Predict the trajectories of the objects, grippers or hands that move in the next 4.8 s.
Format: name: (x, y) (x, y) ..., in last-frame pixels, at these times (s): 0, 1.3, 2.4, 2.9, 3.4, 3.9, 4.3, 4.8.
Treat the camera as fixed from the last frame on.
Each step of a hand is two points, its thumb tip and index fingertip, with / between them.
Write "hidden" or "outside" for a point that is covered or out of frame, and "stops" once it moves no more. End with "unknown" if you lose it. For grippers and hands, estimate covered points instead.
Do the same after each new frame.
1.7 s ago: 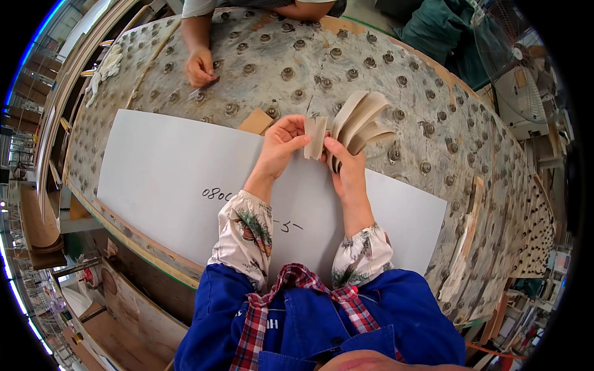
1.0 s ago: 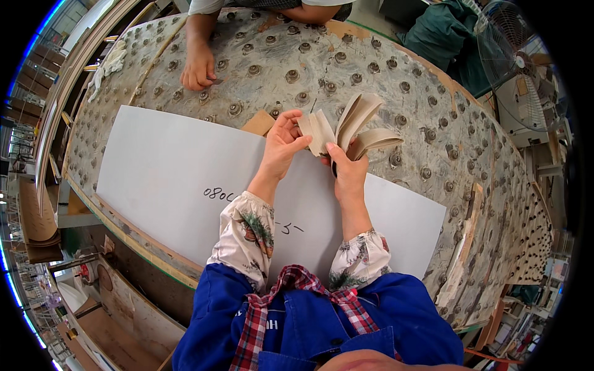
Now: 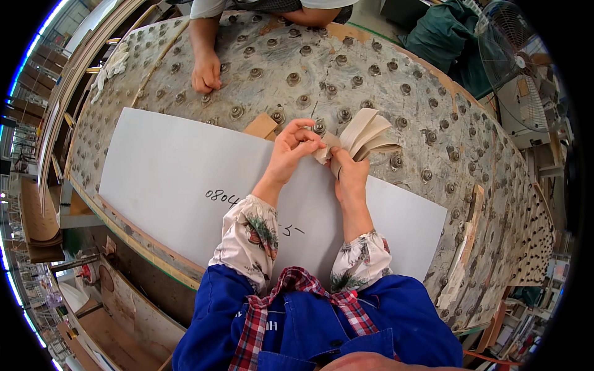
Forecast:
left hand: (317, 147)/(314, 125) (318, 139)/(318, 134) (314, 142)/(319, 136) (313, 137)/(321, 136) (315, 139)/(322, 135) (318, 142)/(322, 136) (313, 136)/(313, 126) (317, 142)/(316, 125)

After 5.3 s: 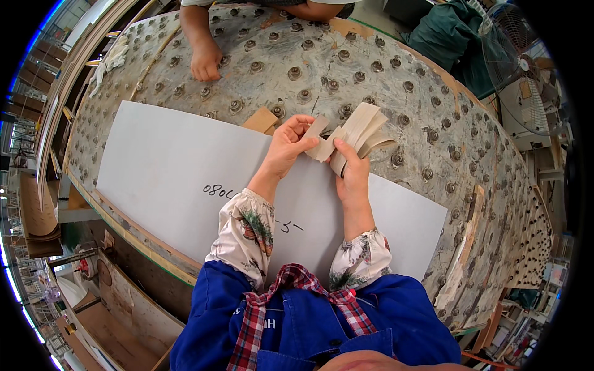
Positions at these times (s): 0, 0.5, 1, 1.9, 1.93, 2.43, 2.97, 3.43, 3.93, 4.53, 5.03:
bundle of beige strips: (355, 137) (357, 137) (360, 137) (360, 137) (360, 138) (360, 136) (364, 136) (370, 133) (371, 132) (376, 138) (372, 136)
left hand: (317, 140)/(314, 120) (317, 137)/(311, 116) (322, 140)/(319, 131) (326, 143)/(328, 136) (326, 144)/(328, 136) (326, 144)/(329, 139) (327, 147)/(329, 147) (327, 142)/(330, 145) (327, 142)/(331, 144) (328, 144)/(330, 146) (318, 135)/(324, 142)
right hand: (339, 139)/(341, 134) (338, 140)/(340, 135) (342, 141)/(346, 134) (339, 139)/(341, 133) (339, 139)/(341, 133) (337, 140)/(342, 133) (340, 139)/(346, 134) (342, 139)/(347, 134) (342, 139)/(348, 138) (350, 137)/(354, 137) (346, 137)/(353, 134)

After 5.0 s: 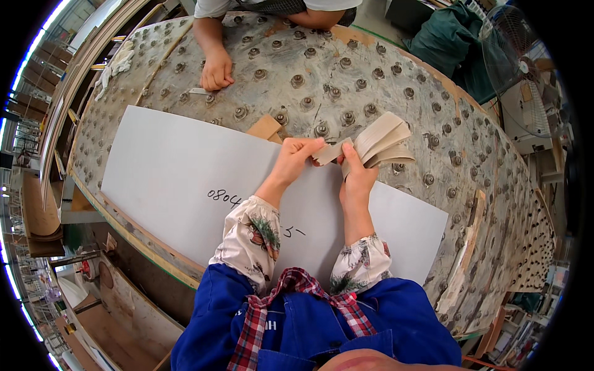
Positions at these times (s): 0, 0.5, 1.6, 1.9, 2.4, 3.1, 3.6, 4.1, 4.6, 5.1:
bundle of beige strips: (372, 144) (375, 148) (376, 147) (372, 141) (370, 141) (368, 145) (357, 144) (355, 143) (353, 142) (351, 141)
left hand: (319, 142)/(326, 150) (318, 155)/(328, 137) (316, 149)/(320, 132) (315, 145)/(320, 137) (319, 151)/(331, 146) (331, 162)/(335, 151) (328, 152)/(330, 138) (328, 153)/(327, 133) (323, 145)/(324, 129) (319, 141)/(321, 126)
right hand: (347, 145)/(354, 142) (352, 144)/(360, 143) (350, 146)/(356, 143) (346, 143)/(351, 141) (344, 145)/(350, 141) (349, 145)/(357, 138) (341, 146)/(345, 137) (338, 149)/(342, 137) (333, 149)/(338, 136) (328, 151)/(334, 138)

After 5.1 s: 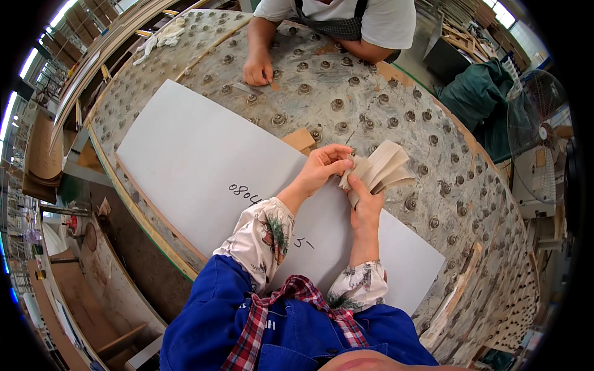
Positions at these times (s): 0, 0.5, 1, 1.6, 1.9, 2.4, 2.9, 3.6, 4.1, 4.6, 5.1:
bundle of beige strips: (375, 172) (374, 168) (376, 169) (374, 171) (374, 170) (371, 162) (368, 161) stops
left hand: (347, 164)/(352, 152) (345, 159)/(347, 149) (349, 172)/(348, 170) (345, 158)/(344, 160) (336, 146)/(337, 144) unknown
right hand: (353, 175)/(360, 165) (347, 177)/(357, 167) (351, 176)/(359, 166) (353, 175)/(358, 166) (352, 176)/(357, 166) (346, 170)/(352, 164) (346, 169)/(349, 163) stops

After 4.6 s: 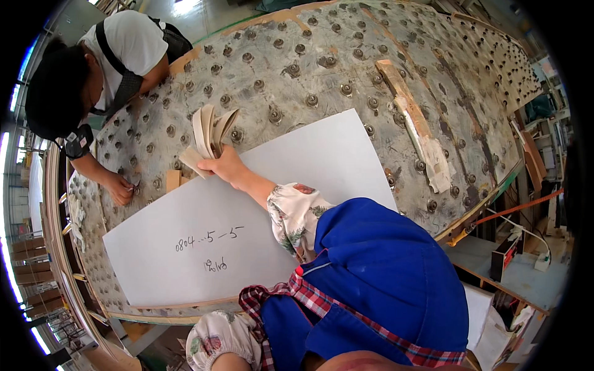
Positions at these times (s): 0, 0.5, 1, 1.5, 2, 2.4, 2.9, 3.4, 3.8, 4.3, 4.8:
right hand: (198, 163)/(202, 156) (198, 163)/(201, 156) (198, 166)/(195, 159) (197, 165)/(194, 158) (204, 176)/(194, 167) (207, 150)/(204, 149) (211, 149)/(208, 144) stops

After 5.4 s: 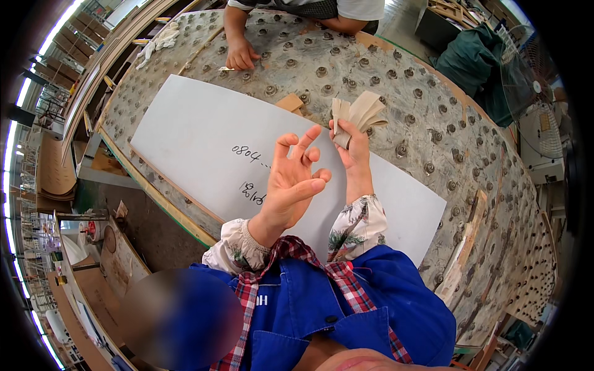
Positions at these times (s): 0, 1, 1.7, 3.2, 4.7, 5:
bundle of beige strips: (356, 116) (355, 116) (354, 117) (352, 113) (344, 111) (340, 112)
left hand: (322, 187)/(296, 134) (322, 189)/(298, 134) (291, 149)/(290, 135) outside (139, 223)/(127, 162) (157, 200)/(159, 143)
right hand: (343, 121)/(341, 115) (342, 121)/(338, 118) (342, 121)/(338, 118) (334, 120)/(331, 114) (321, 122)/(323, 117) (319, 124)/(323, 121)

